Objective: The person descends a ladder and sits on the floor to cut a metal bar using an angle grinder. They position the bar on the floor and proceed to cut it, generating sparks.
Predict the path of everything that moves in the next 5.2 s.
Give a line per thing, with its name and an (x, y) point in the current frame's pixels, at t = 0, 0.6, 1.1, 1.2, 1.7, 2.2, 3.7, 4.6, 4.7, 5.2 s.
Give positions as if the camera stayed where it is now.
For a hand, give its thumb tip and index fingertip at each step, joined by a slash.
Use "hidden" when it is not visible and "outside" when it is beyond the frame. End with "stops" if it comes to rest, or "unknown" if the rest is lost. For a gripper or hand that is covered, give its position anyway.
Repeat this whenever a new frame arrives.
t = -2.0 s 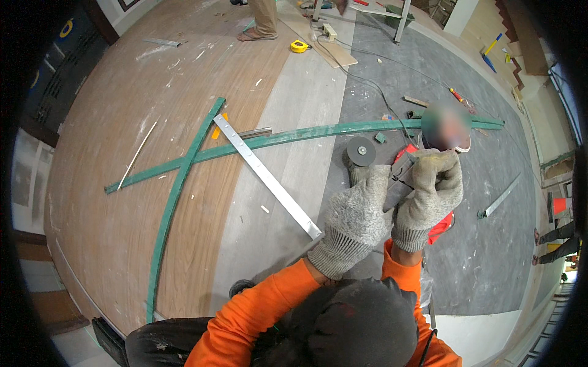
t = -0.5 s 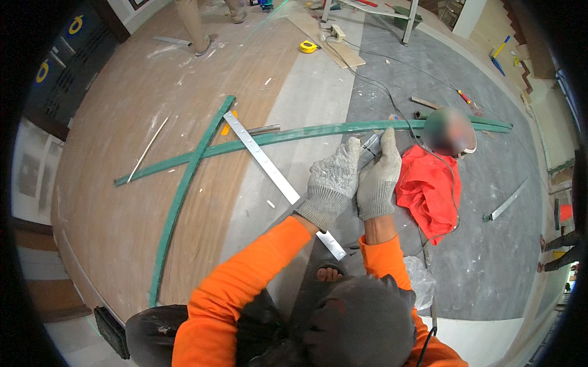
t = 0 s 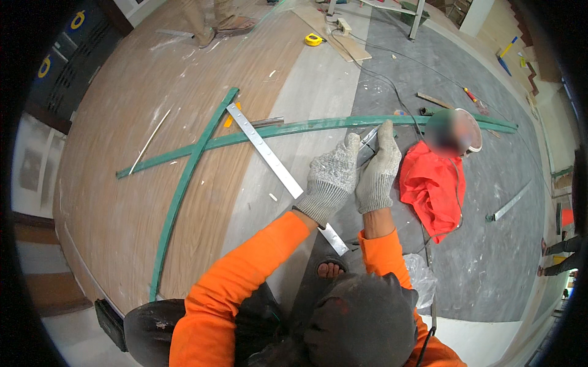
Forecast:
short silver metal rail: (367, 149) (276, 194) (272, 200) stops
green corded angle grinder: (367, 157) (367, 157) (370, 170) (369, 171) (383, 165) (380, 174) (361, 164) (339, 172) stops
left hand: (352, 164)/(347, 138) (309, 173)/(304, 155) (314, 183)/(306, 168) (322, 180)/(313, 165) (391, 184)/(375, 177) (387, 187)/(384, 182) (356, 190)/(344, 188) (296, 188)/(280, 193) stops
right hand: (387, 124)/(370, 129) (368, 157)/(365, 155) (364, 186)/(382, 178) (363, 181)/(382, 175) (381, 183)/(393, 177) (393, 176)/(387, 170) (356, 178)/(360, 172) (339, 189)/(346, 178) stops

